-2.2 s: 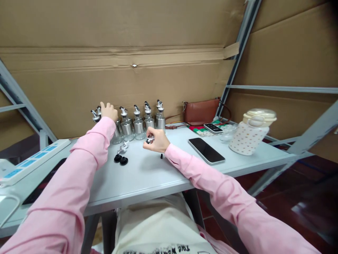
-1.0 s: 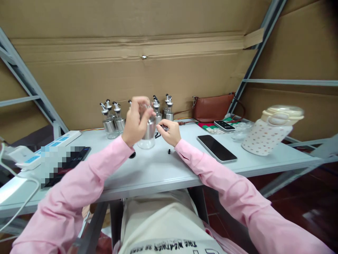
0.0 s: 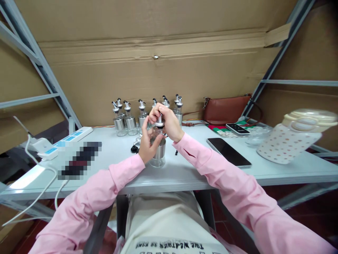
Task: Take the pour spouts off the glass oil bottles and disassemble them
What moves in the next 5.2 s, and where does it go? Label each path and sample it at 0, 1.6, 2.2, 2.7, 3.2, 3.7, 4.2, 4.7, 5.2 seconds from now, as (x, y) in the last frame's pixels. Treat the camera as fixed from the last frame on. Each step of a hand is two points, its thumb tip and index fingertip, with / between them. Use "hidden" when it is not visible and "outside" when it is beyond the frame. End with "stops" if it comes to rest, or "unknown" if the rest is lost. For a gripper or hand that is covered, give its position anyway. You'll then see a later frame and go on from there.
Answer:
glass oil bottle with steel sleeve: (158, 149) (130, 125) stops
complete silver and black pour spout: (160, 121) (127, 107) stops
silver spout body: (140, 138) (140, 138) (140, 138) (140, 138) (140, 138) (140, 137) (140, 135) (147, 129) (160, 138)
left hand: (162, 135)/(149, 116) (131, 112)/(124, 108) (133, 127)/(125, 110) (133, 126)/(128, 114) (133, 124)/(128, 115) (145, 135)/(144, 138) (138, 136)/(140, 134) (143, 131)/(146, 126) (155, 137)/(160, 135)
right hand: (159, 103)/(159, 117) (186, 107)/(182, 110) (184, 109)/(183, 110) (182, 113)/(181, 111) (180, 114)/(180, 111) (177, 115)/(177, 114) (174, 118)/(172, 118) (169, 122)/(168, 124) (161, 141)/(160, 138)

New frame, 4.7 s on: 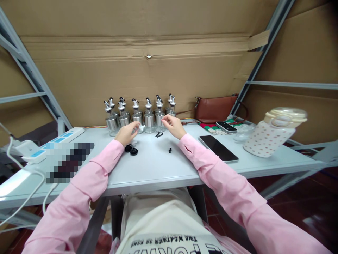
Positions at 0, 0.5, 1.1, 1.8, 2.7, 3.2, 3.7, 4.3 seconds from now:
silver spout body: (141, 128) (154, 136) (152, 134) (155, 140) stops
small black nozzle tip: (171, 149) (171, 149) (171, 149) (169, 149) (158, 135) stops
left hand: (137, 131)/(140, 125) (149, 136)/(154, 134) (157, 143)/(148, 140) (158, 150)/(148, 145) stops
right hand: (162, 121)/(162, 123) (155, 139)/(154, 137) (152, 140)/(157, 135) (171, 150)/(168, 149) (157, 133)/(157, 134) stops

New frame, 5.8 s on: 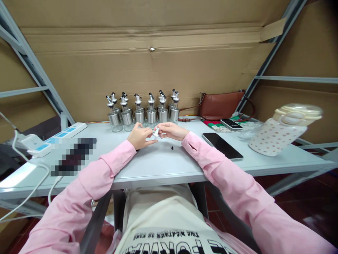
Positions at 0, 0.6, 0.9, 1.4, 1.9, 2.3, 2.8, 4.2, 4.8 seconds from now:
silver spout body: (156, 132) (159, 125) (160, 124) (160, 125) (160, 126) (160, 126) (160, 127) (160, 129) (159, 129)
black ribbed spout stopper: hidden (131, 143) (131, 143) (131, 143) (131, 143) (131, 143) (136, 141) (152, 129) (152, 131)
left hand: (158, 141)/(149, 138) (140, 133)/(135, 135) (141, 131)/(136, 134) (141, 148)/(139, 137) (143, 148)/(141, 138) (136, 151)/(138, 136) (139, 145)/(140, 142) (149, 131)/(150, 130) (149, 134)/(151, 133)
right hand: (158, 126)/(155, 130) (162, 118)/(160, 123) stops

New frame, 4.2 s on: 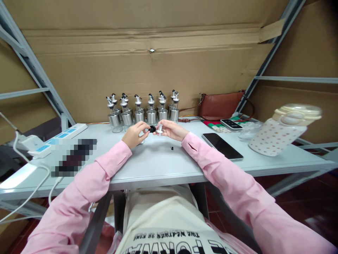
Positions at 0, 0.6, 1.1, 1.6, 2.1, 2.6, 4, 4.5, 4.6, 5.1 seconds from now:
black ribbed spout stopper: (152, 129) (151, 132) (154, 132) (153, 129) (153, 135) (154, 136) (152, 131) stops
left hand: (149, 132)/(150, 130) (149, 135)/(151, 133) (150, 135)/(151, 134) (150, 135)/(150, 133) (150, 138)/(157, 130) (150, 139)/(157, 131) (148, 134)/(151, 127) (150, 132)/(150, 128) stops
right hand: (160, 121)/(159, 125) (161, 121)/(159, 125) (161, 119)/(158, 121) (160, 121)/(159, 122) (158, 125)/(156, 126) (157, 125)/(155, 127) (158, 127)/(156, 127) (157, 129)/(157, 127) (157, 128)/(157, 128) (156, 132)/(158, 129)

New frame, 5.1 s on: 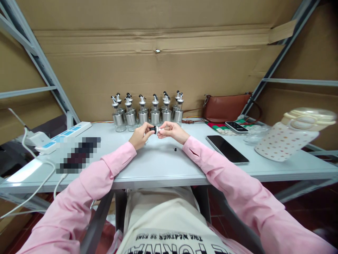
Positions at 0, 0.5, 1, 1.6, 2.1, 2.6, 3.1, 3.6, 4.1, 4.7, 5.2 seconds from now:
silver spout body: (159, 131) (159, 129) (158, 133) (156, 138) (157, 143) (157, 141) (156, 128) (156, 131) (158, 136) (156, 142) (157, 137)
black ribbed spout stopper: (154, 130) (154, 129) (155, 132) (155, 133) (155, 138) (156, 137) (156, 133) (156, 135) (156, 140) (153, 142) (152, 139)
left hand: (153, 131)/(152, 129) (154, 133)/(154, 128) (157, 135)/(156, 130) (154, 137)/(150, 140) (154, 142)/(149, 143) (154, 141)/(148, 141) (157, 136)/(154, 132) (154, 139)/(155, 133) (154, 143)/(157, 138) (158, 147)/(157, 143) (157, 141)/(160, 132)
right hand: (160, 132)/(161, 130) (159, 130)/(158, 128) (157, 134)/(156, 129) (157, 139)/(158, 132) (159, 142)/(157, 135) (159, 142)/(160, 135) (161, 134)/(160, 129) (172, 133)/(166, 131) (173, 135)/(167, 135) (170, 138)/(167, 138) (162, 133)/(161, 128)

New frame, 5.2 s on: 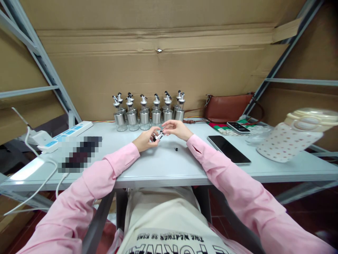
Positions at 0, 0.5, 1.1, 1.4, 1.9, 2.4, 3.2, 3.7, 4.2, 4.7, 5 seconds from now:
left hand: (158, 141)/(161, 131) (156, 141)/(159, 126) (157, 140)/(159, 127) (158, 138)/(161, 126) (159, 133)/(159, 131) (160, 135)/(158, 133) (159, 133)/(157, 132) (159, 133)/(157, 132) (161, 135)/(158, 134) (159, 132)/(155, 131) (157, 129)/(152, 129)

